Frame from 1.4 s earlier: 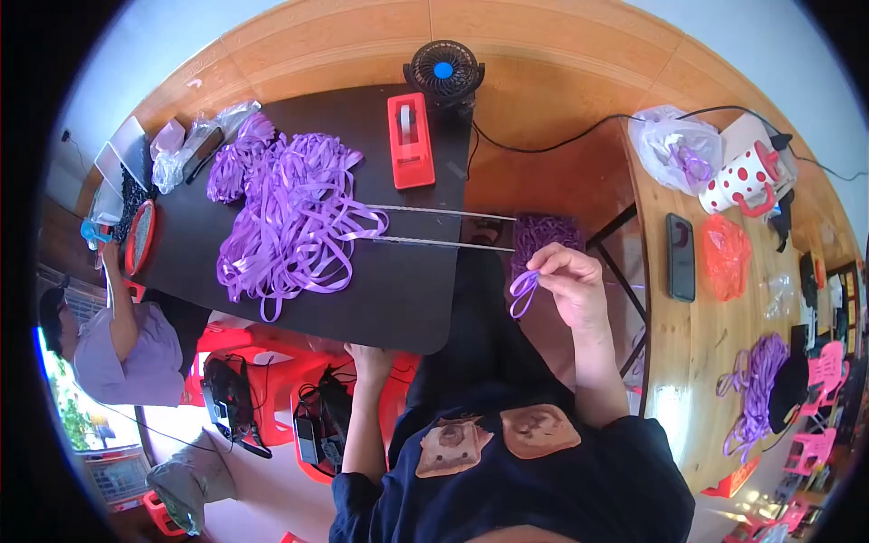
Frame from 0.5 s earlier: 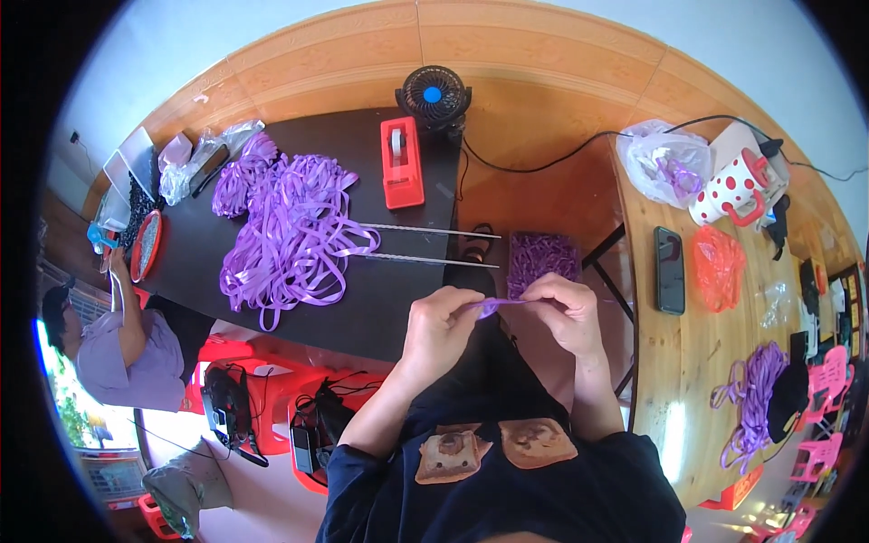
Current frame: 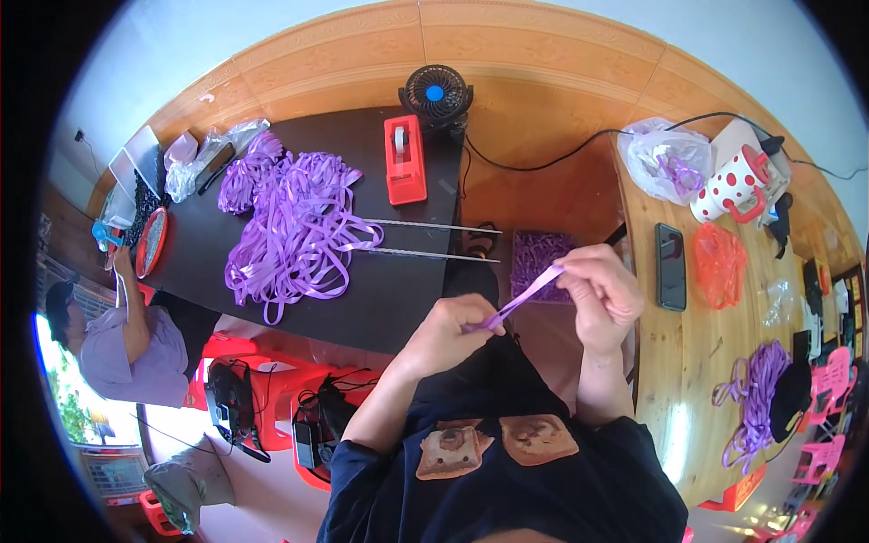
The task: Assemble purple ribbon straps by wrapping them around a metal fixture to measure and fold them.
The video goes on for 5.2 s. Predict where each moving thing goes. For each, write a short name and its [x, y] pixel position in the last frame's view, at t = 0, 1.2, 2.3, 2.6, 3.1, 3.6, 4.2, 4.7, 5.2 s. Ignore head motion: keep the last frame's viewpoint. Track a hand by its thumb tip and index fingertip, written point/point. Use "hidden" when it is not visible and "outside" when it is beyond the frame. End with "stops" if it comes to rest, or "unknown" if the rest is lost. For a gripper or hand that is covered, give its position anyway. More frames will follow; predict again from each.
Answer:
purple ribbon strap: [521, 297] [522, 311] [495, 247] [485, 241] [487, 289] [478, 285] [475, 307] [479, 362] [489, 376]
left hand: [488, 332]/[498, 326] [497, 322]/[509, 323] [493, 270]/[498, 259] [482, 264]/[487, 254] [484, 332]/[496, 330] [471, 342]/[484, 333] [472, 340]/[475, 339] [476, 346]/[482, 347] [447, 359]/[460, 358]
right hand: [567, 272]/[566, 268] [555, 287]/[543, 263] [506, 222]/[492, 211] [491, 225]/[480, 214] [479, 271]/[478, 273] [485, 336]/[487, 335] [467, 393]/[480, 393] [477, 402]/[482, 396] [556, 367]/[555, 367]

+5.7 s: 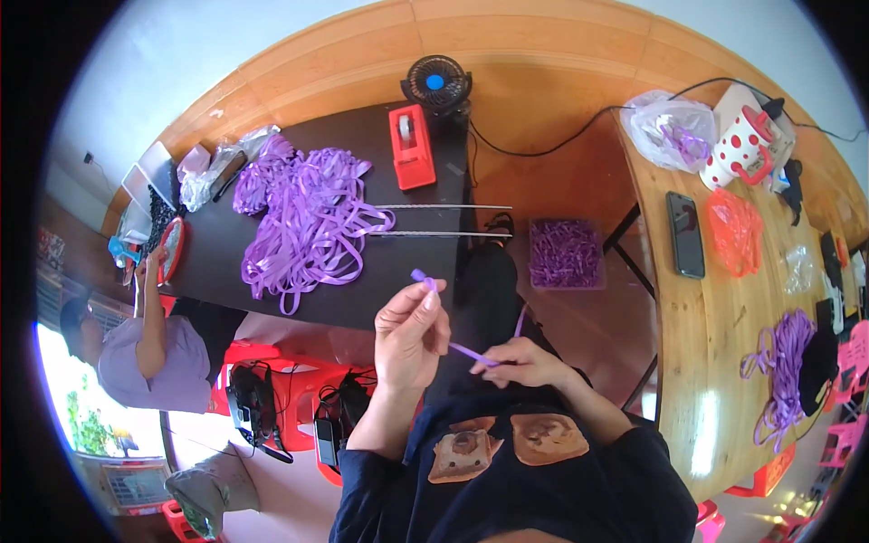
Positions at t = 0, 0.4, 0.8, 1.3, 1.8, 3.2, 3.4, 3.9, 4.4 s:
purple ribbon strap: [470, 353] [485, 313] [484, 311] [478, 313] [478, 305] [517, 327] [517, 331] [510, 344] [516, 351]
left hand: [428, 301]/[439, 291] [351, 266]/[356, 264] [325, 269]/[332, 262] [312, 272]/[320, 268] [318, 280]/[324, 275] [504, 325]/[510, 324] [506, 328]/[509, 329] [505, 331]/[509, 331] [510, 325]/[511, 325]
right hand: [489, 379]/[475, 373] [583, 329]/[581, 332] [606, 335]/[604, 337] [618, 339]/[616, 336] [622, 303]/[619, 301] [522, 329]/[524, 320] [522, 334]/[523, 325] [527, 331]/[519, 323] [527, 326]/[529, 317]

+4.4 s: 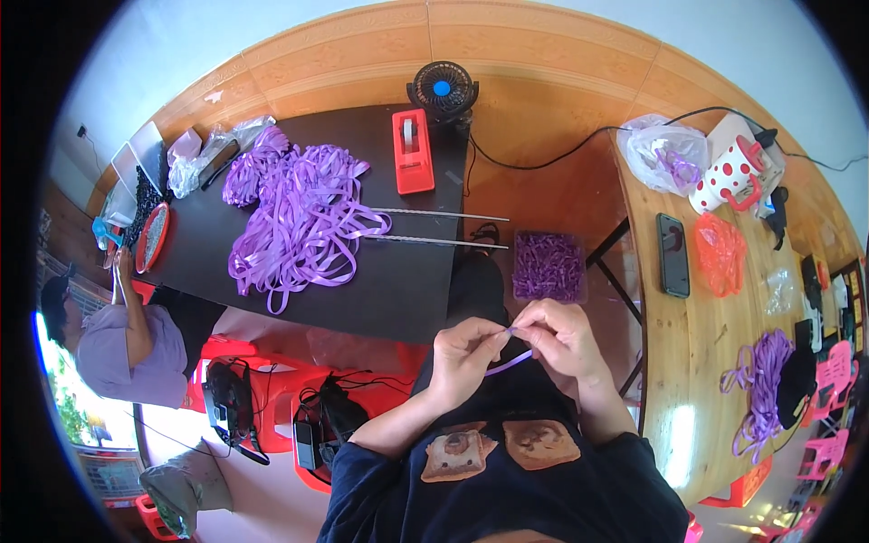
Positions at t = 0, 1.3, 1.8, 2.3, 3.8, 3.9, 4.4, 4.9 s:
purple ribbon strap: [509, 361] [493, 233] [486, 247] [493, 275] [476, 304] stops
left hand: [504, 335]/[506, 336] [490, 263]/[495, 254] [488, 271]/[492, 263] [498, 314]/[501, 308] [474, 362]/[469, 353] [474, 370]/[469, 364] [476, 342]/[476, 334] [477, 340]/[479, 337]
right hand: [520, 337]/[524, 329] [501, 215]/[498, 209] [483, 234]/[481, 232] [477, 267]/[477, 263] [474, 394]/[471, 389] [475, 394]/[473, 390] [471, 396]/[470, 393] [471, 391]/[480, 388]

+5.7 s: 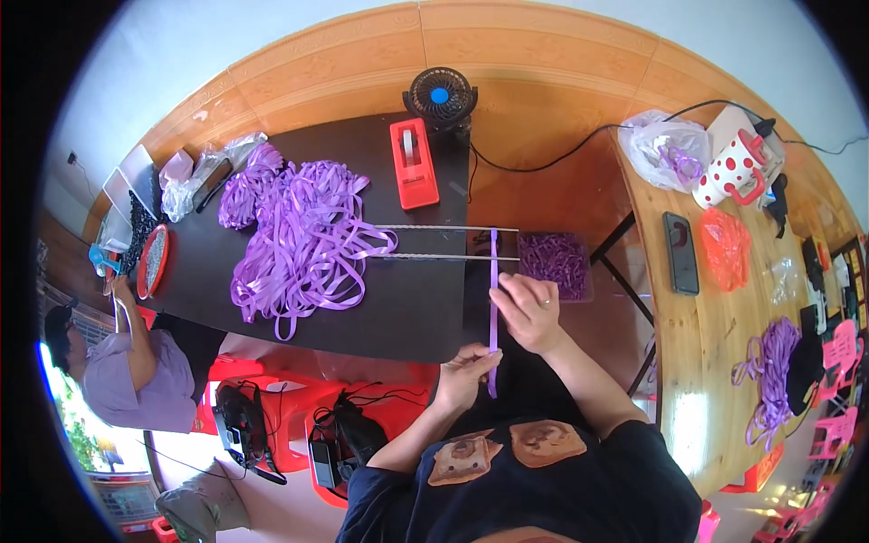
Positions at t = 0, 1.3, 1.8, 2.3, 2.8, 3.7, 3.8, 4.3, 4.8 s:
purple ribbon strap: [494, 310] [495, 227] [496, 260] [492, 268] [492, 268] [491, 258] [493, 241] [496, 242] [490, 251]
left hand: [496, 356]/[494, 356] [499, 279]/[496, 266] [498, 251]/[501, 243] [497, 312]/[504, 310] [487, 334]/[500, 336] [488, 318]/[496, 312] [500, 305]/[498, 292] [489, 255]/[481, 242] [493, 252]/[493, 243]
right hand: [505, 305]/[500, 292] [487, 201]/[490, 209] [494, 248]/[488, 250] [526, 298]/[525, 294] [498, 330]/[492, 315] [500, 282]/[496, 263] [500, 237]/[501, 230] [490, 216]/[489, 225] [500, 257]/[493, 250]

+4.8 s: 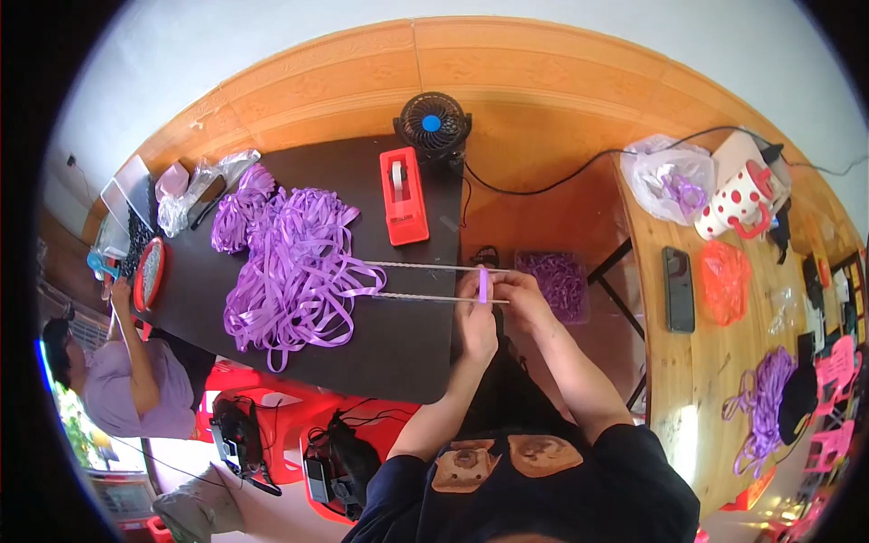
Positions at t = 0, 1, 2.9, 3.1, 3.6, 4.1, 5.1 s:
left hand: [486, 288]/[486, 278] [458, 292]/[481, 300] [457, 288]/[500, 292] [459, 291]/[492, 285] [451, 290]/[498, 296] stops
right hand: [494, 290]/[486, 282] [480, 310]/[476, 318] [405, 209]/[409, 216] [412, 221]/[415, 227] [437, 234]/[441, 239] [495, 283]/[500, 286] [490, 287]/[502, 285]

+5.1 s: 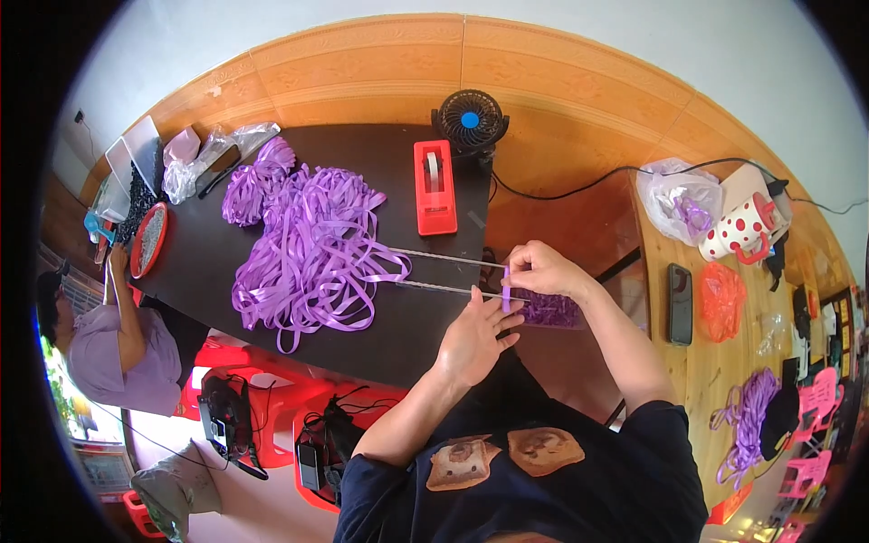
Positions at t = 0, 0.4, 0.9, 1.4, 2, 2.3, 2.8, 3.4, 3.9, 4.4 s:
right hand: [509, 284]/[520, 284] [506, 286]/[520, 283] [524, 277]/[523, 288] [505, 269]/[517, 242] [525, 270]/[533, 242] [523, 280]/[524, 253] [505, 291]/[501, 258] [509, 286]/[505, 252] [510, 284]/[512, 242] [509, 282]/[503, 250]

